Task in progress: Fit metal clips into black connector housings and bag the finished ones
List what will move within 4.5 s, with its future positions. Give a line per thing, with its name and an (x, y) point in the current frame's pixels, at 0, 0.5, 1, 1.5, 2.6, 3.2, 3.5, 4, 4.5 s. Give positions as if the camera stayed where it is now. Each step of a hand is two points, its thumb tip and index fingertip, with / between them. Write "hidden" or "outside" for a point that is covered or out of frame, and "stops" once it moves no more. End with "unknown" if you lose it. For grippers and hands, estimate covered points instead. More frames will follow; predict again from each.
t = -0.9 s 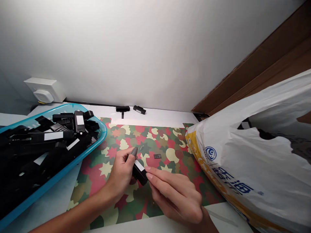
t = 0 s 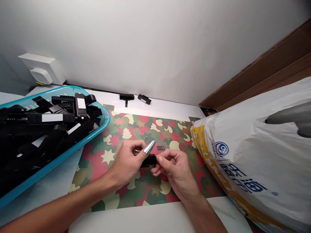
black connector housing with white label: (149, 161) (150, 153) hidden hidden hidden hidden hidden hidden hidden
black connector housing with white label: (81, 105) (81, 105) (81, 105) (81, 105) (144, 145) (144, 140) (143, 142) (144, 143) (141, 139)
left hand: (157, 148)/(145, 160) (143, 139)/(151, 147) (143, 139)/(146, 140) (140, 148)/(140, 158) (130, 133)/(147, 140) (148, 139)/(150, 145) (148, 139)/(150, 146) (145, 139)/(147, 144) (140, 132)/(140, 136)
right hand: (155, 155)/(155, 161) (165, 150)/(164, 155) unknown

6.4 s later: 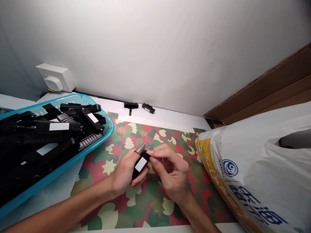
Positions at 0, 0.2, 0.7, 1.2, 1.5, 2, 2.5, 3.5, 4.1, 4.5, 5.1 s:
black connector housing with white label: (141, 164) (143, 165) (147, 171) (149, 154) (143, 158) (143, 161) (149, 169) (145, 150) (146, 148) (147, 149) (149, 149)
small metal clip: hidden hidden hidden hidden hidden hidden hidden (162, 149) (155, 152) (155, 152) (157, 151)
left hand: (146, 144)/(149, 163) (146, 146)/(151, 165) (151, 149)/(156, 178) (141, 140)/(146, 155) (143, 144)/(149, 155) (145, 143)/(150, 159) (151, 151)/(149, 173) (150, 149)/(148, 158) (145, 148)/(148, 142) (144, 154)/(152, 145) (144, 155)/(152, 147)
right hand: (153, 157)/(149, 158) (159, 151)/(152, 146) (154, 157)/(149, 157) (150, 166)/(154, 164) (140, 173)/(145, 177) (161, 145)/(157, 147) (157, 159)/(151, 156) (163, 149)/(160, 156) (155, 149)/(156, 161) (154, 149)/(155, 160) (157, 148)/(158, 159)

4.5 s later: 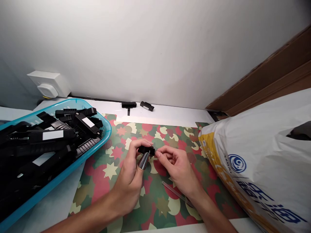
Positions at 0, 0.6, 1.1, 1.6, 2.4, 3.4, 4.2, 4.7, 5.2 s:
black connector housing with white label: (146, 151) (148, 151) (150, 153) (152, 149) (147, 163) (148, 165) (151, 172) (150, 170) (148, 166)
left hand: (143, 156)/(150, 146) (144, 157)/(151, 148) (146, 158)/(153, 152) (145, 150)/(146, 145) (160, 162)/(155, 164) (150, 177)/(146, 165) (154, 190)/(150, 172) (154, 187)/(145, 169) (152, 184)/(144, 168)
right hand: (154, 150)/(156, 160) (156, 149)/(159, 160) (158, 150)/(159, 156) (154, 153)/(155, 146) (156, 161)/(148, 155) (157, 165)/(147, 157) (161, 173)/(162, 176) (158, 169)/(174, 180) (157, 165)/(163, 173)

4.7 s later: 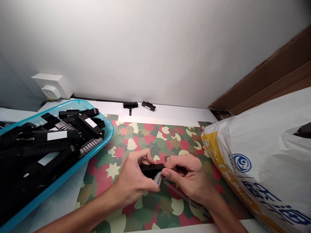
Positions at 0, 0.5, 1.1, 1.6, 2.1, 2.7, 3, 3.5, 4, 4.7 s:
black connector housing with white label: (152, 170) (150, 166) (149, 169) (150, 160) (146, 160) (148, 156) (149, 157) (151, 172) (152, 176) (150, 160)
left hand: (157, 187)/(147, 168) (155, 183)/(146, 167) (154, 184)/(145, 169) (153, 171)/(160, 158) (148, 152)/(153, 145) (155, 150)/(155, 152) (155, 151)/(157, 151) (152, 154)/(149, 171) (153, 161)/(152, 176) (153, 154)/(155, 156)
right hand: (160, 168)/(176, 180) (159, 164)/(165, 172) (159, 166)/(160, 174) (172, 143)/(166, 145) (169, 141)/(169, 138) (168, 144)/(169, 147) (165, 148)/(168, 150) (164, 167)/(164, 170) (161, 177)/(161, 180) (159, 165)/(156, 154)

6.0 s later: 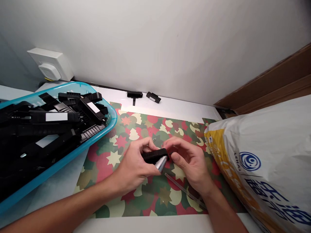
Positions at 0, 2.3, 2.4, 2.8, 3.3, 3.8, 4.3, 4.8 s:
black connector housing with white label: (92, 109) (92, 109) (92, 109) (92, 109) (93, 113) (153, 124) (153, 144) (147, 147)
left hand: (161, 171)/(152, 158) (155, 152)/(156, 148) (156, 152)/(156, 153) (149, 158)/(156, 149) (147, 158)/(157, 152) (131, 135)/(152, 139) (158, 149)/(158, 145) (147, 138)/(152, 148)

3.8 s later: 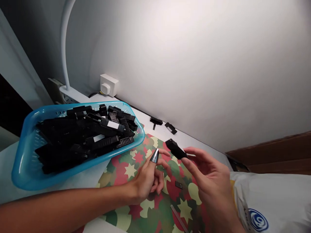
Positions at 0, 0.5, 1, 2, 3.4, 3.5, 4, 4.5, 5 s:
black connector housing with white label: (176, 150) (172, 167) (167, 167) (180, 174) (171, 171) (171, 171) (172, 170) (172, 171) (181, 175)
left hand: (158, 152)/(170, 162) (180, 171)/(178, 169) (172, 159)/(170, 170) (179, 166)/(180, 170) (179, 163)/(189, 171) (181, 162)/(188, 170) (181, 161)/(187, 169) (179, 161)/(187, 171) (183, 176)/(191, 183)
right hand: (180, 156)/(182, 152) (178, 166)/(173, 165) (174, 172)/(177, 158) (191, 166)/(183, 171) (171, 172)/(168, 160) (171, 172)/(167, 160) (172, 172)/(166, 164) (171, 170)/(167, 161) (179, 176)/(176, 171)

